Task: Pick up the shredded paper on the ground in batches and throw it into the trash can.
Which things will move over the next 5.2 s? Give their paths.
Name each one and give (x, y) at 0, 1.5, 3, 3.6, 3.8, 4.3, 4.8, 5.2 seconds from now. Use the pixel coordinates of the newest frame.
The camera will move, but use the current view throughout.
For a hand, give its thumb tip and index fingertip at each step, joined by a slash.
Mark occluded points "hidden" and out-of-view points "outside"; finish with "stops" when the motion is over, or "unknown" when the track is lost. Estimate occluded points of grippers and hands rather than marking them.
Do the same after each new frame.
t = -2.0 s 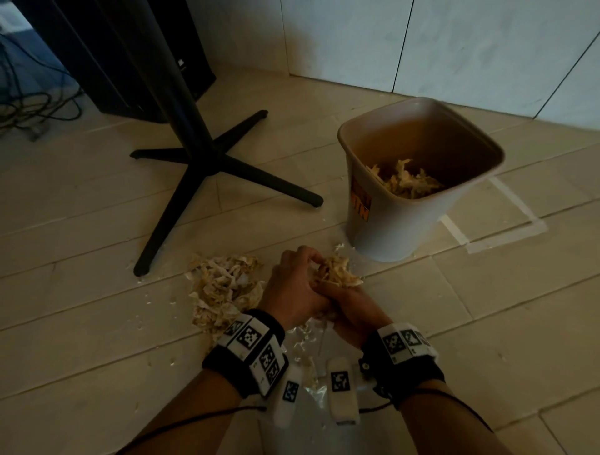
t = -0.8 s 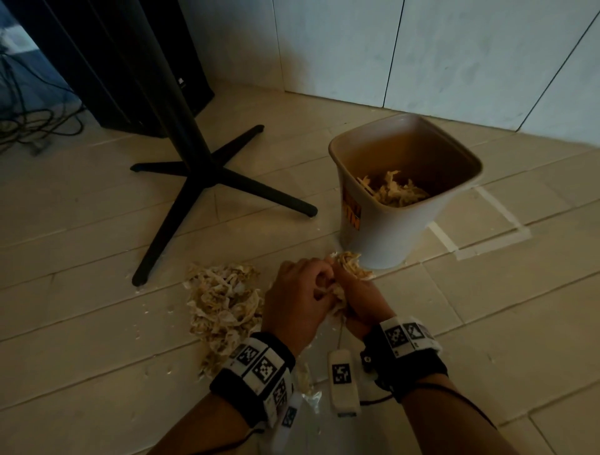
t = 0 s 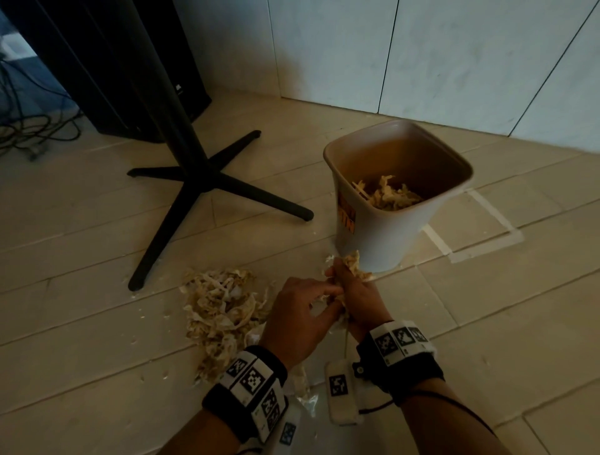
bunch of shredded paper: (345, 270) (391, 154) (381, 187) stops
bunch of shredded paper: hidden hidden (278, 313) (320, 279) (327, 293) (341, 316) (335, 317) (351, 321)
left hand: (343, 304)/(345, 288) (312, 267)/(319, 266) (259, 294)/(266, 278) (311, 276)/(315, 267) (319, 304)/(323, 286) (308, 324)/(305, 295) (326, 302)/(334, 297) (331, 295)/(328, 286)
right hand: (336, 257)/(328, 272) (402, 107)/(381, 135) (301, 267)/(295, 263) (326, 258)/(290, 273) (330, 259)/(299, 280) (327, 276)/(326, 298) (315, 274)/(306, 299) (332, 286)/(335, 305)

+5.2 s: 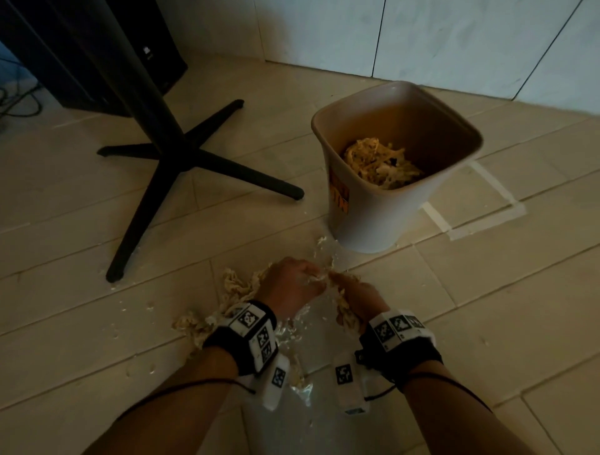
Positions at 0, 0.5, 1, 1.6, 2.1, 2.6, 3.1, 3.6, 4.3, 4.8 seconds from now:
bunch of shredded paper: (346, 308) (360, 286) (357, 275) (345, 317) (340, 310) (340, 296) (330, 309) (327, 302) (337, 302) (334, 303)
left hand: (324, 282)/(321, 271) (333, 274)/(331, 248) (310, 303)/(294, 261) (308, 292)/(313, 290) (336, 308)/(335, 290) (344, 329)/(322, 277) (327, 297)/(325, 291) (324, 296)/(321, 283) (331, 300)/(335, 291) (330, 304)/(331, 295)
right hand: (325, 272)/(329, 291) (348, 290)/(345, 290) (341, 291)/(345, 270) (334, 291)/(333, 304) (325, 266)/(304, 294) (335, 256)/(329, 275) (316, 263)/(311, 279) (320, 284)/(317, 278) (328, 276)/(316, 274) (327, 280)/(327, 281)

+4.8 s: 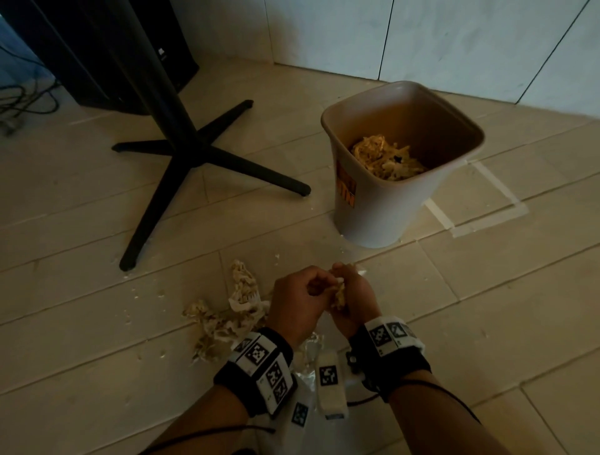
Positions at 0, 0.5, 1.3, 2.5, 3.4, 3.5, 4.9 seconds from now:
bunch of shredded paper: (338, 293) (357, 247) (405, 93) (383, 159) stops
bunch of shredded paper: (245, 298) (245, 298) (262, 309) (298, 313) (322, 280) (321, 282) (327, 284)
left hand: (335, 291)/(336, 282) (352, 286)/(335, 258) (259, 273)/(249, 258) (299, 318)/(302, 300) (318, 285)/(324, 260) (318, 283)/(325, 268) (333, 289)/(333, 262)
right hand: (333, 270)/(333, 271) (337, 234)/(342, 247) (370, 97)/(399, 91) (304, 315)/(297, 312) (324, 257)/(311, 271) (321, 261)/(308, 271) (329, 255)/(316, 275)

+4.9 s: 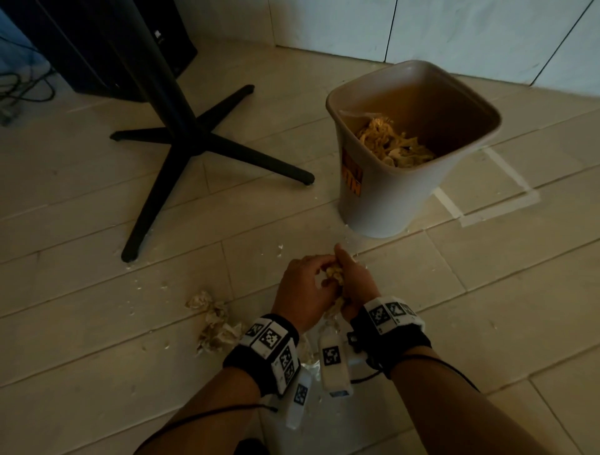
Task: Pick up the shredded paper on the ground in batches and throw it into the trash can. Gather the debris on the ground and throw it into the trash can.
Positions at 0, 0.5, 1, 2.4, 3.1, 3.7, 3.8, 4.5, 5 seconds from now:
bunch of shredded paper: (333, 276) (334, 284) (314, 215) (397, 139) hidden hidden hidden hidden hidden
bunch of shredded paper: (213, 322) (220, 324) (232, 323) (376, 66) (390, 144) stops
white plastic fork: hidden hidden hidden (392, 96) (409, 130) stops
small paper crumbs: hidden (305, 295) (305, 295) (305, 295) (305, 295) (310, 306) (309, 307) (307, 320) (297, 313)
left hand: (339, 280)/(338, 253) (237, 311)/(225, 281) (236, 326)/(241, 310) (399, 74)/(410, 50) (371, 93)/(367, 69) (301, 287)/(303, 256) (309, 310)/(314, 275) (319, 279)/(336, 248) (282, 279)/(291, 253)
right hand: (334, 245)/(321, 266) (336, 243)/(322, 272) (308, 165)/(299, 190) (451, 106)/(442, 95) (379, 258)/(368, 250) (338, 289)/(343, 265) (326, 317)/(326, 298) (345, 314)/(346, 289) (321, 317)/(322, 308)

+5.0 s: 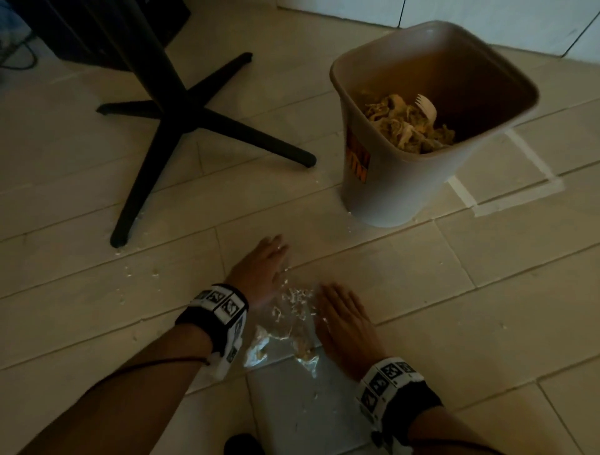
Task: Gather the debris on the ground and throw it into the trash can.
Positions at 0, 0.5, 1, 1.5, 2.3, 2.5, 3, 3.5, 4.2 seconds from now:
crumpled white wrapper: (257, 347) (290, 330) (285, 322) (293, 312) (306, 318) (307, 318) (314, 325) (301, 315) (413, 111)
small paper crumbs: (294, 302) (301, 310) hidden hidden hidden hidden hidden hidden (303, 313)
left hand: (278, 270)/(288, 242) (277, 331)/(294, 298) (269, 331)/(281, 295) (282, 280)/(293, 246) (308, 323)/(305, 316) (309, 321)/(309, 309) (314, 328)/(314, 315) (305, 326)/(309, 324) (418, 109)/(454, 45)
right hand: (318, 313)/(320, 300) (287, 398)/(298, 343) (299, 349)/(297, 306) (313, 334)/(310, 286) (315, 320)/(305, 321) (316, 323)/(307, 320) (324, 318)/(324, 312) (330, 318)/(330, 310) (353, 292)/(342, 281)

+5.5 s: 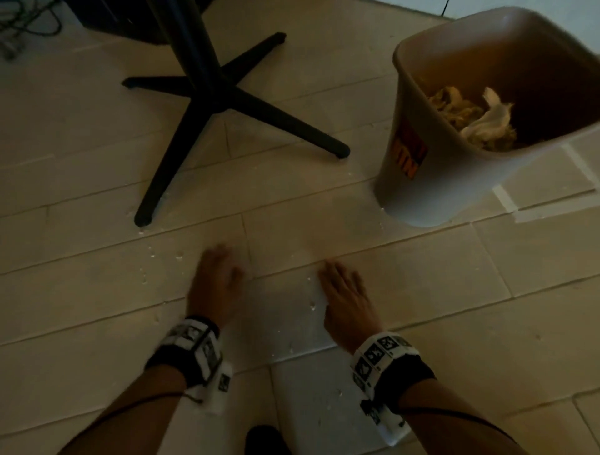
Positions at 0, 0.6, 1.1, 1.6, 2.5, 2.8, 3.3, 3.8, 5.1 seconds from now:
left hand: (242, 268)/(234, 255) (303, 300)/(284, 267) (319, 269)/(304, 236) (270, 259)/(249, 240) (351, 335)/(349, 298) (295, 288)/(286, 257) (307, 276)/(292, 253) (277, 330)/(274, 296) (286, 322)/(287, 290)
right hand: (333, 303)/(323, 264) (314, 305)/(313, 284) (357, 240)/(360, 215) (366, 274)/(367, 247) (358, 286)/(353, 259) (374, 302)/(368, 275) (386, 300)/(387, 268) (378, 318)/(379, 288) (372, 344)/(367, 325)

